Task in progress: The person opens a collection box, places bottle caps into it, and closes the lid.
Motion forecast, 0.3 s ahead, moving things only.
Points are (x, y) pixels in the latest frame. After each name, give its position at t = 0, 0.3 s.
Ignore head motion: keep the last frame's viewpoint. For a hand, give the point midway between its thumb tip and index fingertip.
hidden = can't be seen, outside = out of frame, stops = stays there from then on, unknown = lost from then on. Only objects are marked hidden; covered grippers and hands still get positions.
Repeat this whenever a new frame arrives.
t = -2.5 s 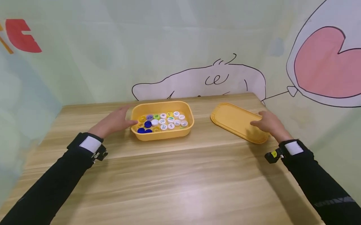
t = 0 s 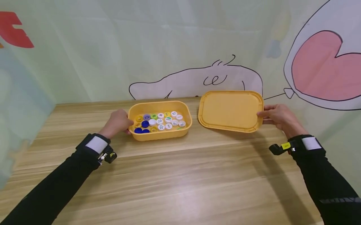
yellow plastic lid: (231, 111) (231, 104)

